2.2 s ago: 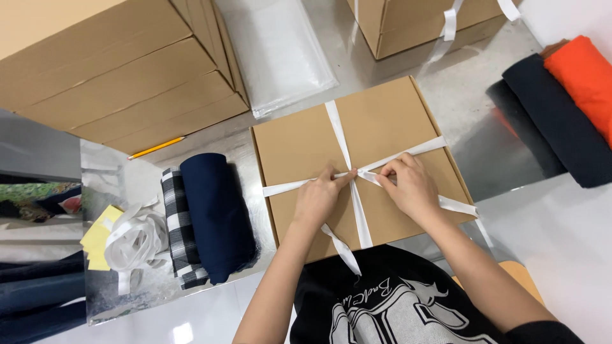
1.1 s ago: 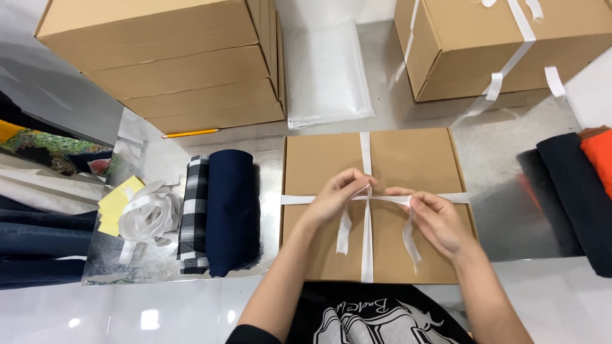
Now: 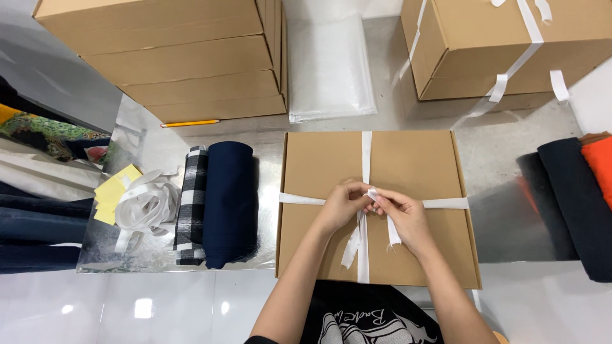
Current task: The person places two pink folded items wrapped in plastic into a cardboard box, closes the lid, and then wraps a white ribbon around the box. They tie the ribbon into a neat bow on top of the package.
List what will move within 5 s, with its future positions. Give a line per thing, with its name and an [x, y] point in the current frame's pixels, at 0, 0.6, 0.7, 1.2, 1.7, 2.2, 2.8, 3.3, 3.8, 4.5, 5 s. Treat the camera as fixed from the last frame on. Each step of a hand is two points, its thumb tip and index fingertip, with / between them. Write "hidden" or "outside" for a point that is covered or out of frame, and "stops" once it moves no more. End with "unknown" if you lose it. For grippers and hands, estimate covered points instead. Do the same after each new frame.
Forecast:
left hand: [373, 199]/[378, 190] [375, 201]/[381, 190] [378, 202]/[383, 189] [375, 196]/[377, 187] [377, 196]/[380, 187] [375, 210]/[379, 207] [369, 201]/[377, 197] [368, 201]/[376, 198] [368, 201]/[377, 199] [341, 202]/[341, 199] [390, 206]/[390, 204]
right hand: [376, 199]/[373, 188] [376, 198]/[368, 189] [375, 198]/[367, 190] [376, 199]/[385, 187] [373, 200]/[370, 200] [383, 198]/[380, 194] [392, 192]/[384, 188] [383, 202]/[376, 189] [381, 198]/[376, 195] [407, 201]/[405, 198] [376, 174]/[370, 168]

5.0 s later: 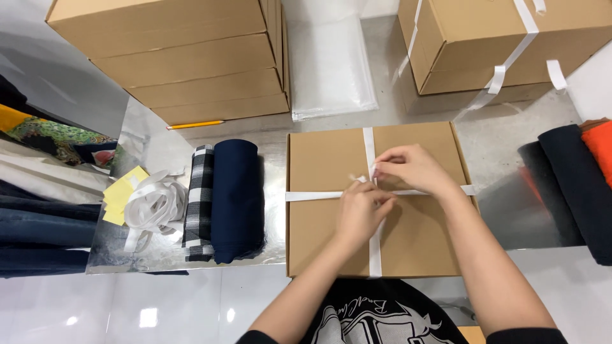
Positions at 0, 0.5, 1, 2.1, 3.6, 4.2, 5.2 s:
left hand: [393, 200]/[393, 199] [348, 195]/[346, 191] [360, 189]/[367, 176] [360, 197]/[363, 193] [358, 219]/[356, 219] [371, 201]/[372, 191] [372, 200]/[374, 196]
right hand: [378, 168]/[372, 164] [407, 187]/[411, 175] [403, 179]/[401, 172] [375, 196]/[375, 193] [372, 194]/[375, 193] [390, 210]/[393, 207] [407, 212]/[408, 212]

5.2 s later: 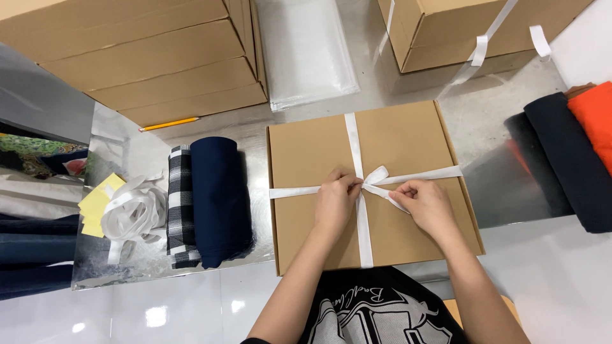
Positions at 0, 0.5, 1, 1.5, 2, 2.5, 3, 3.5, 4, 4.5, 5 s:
left hand: [359, 189]/[361, 185] [358, 186]/[359, 178] [351, 198]/[350, 190] [344, 199]/[342, 196] [342, 176]/[340, 175] [335, 182]/[337, 184] [331, 173]/[327, 177] [352, 195]/[346, 190] [346, 193]/[341, 193] [341, 201]/[335, 203] [319, 194]/[308, 188]
right hand: [395, 199]/[396, 198] [401, 207]/[404, 203] [368, 190]/[371, 181] [365, 189]/[363, 183] [379, 177]/[380, 174] [392, 174]/[391, 178] [394, 169]/[403, 164] [362, 181]/[363, 177] [363, 184]/[360, 181] [362, 185]/[359, 182] [400, 167]/[397, 162]

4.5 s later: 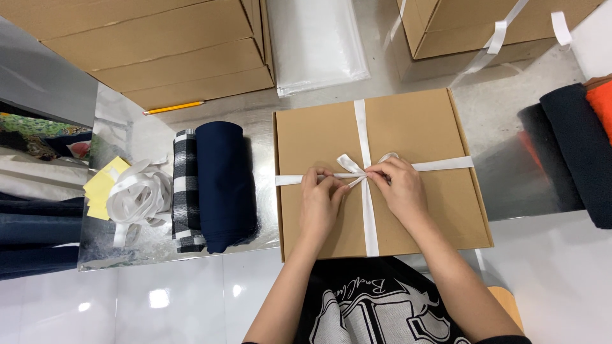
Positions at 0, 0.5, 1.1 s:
white ribbon: [365, 174] [368, 173] [349, 156]
flat brown cardboard box: [373, 172] [373, 172] [356, 159]
left hand: [347, 190]/[341, 192] [326, 183]/[314, 176] [266, 169]/[260, 158]
right hand: [369, 175]/[367, 172] [410, 158]/[406, 152] [431, 138]/[450, 119]

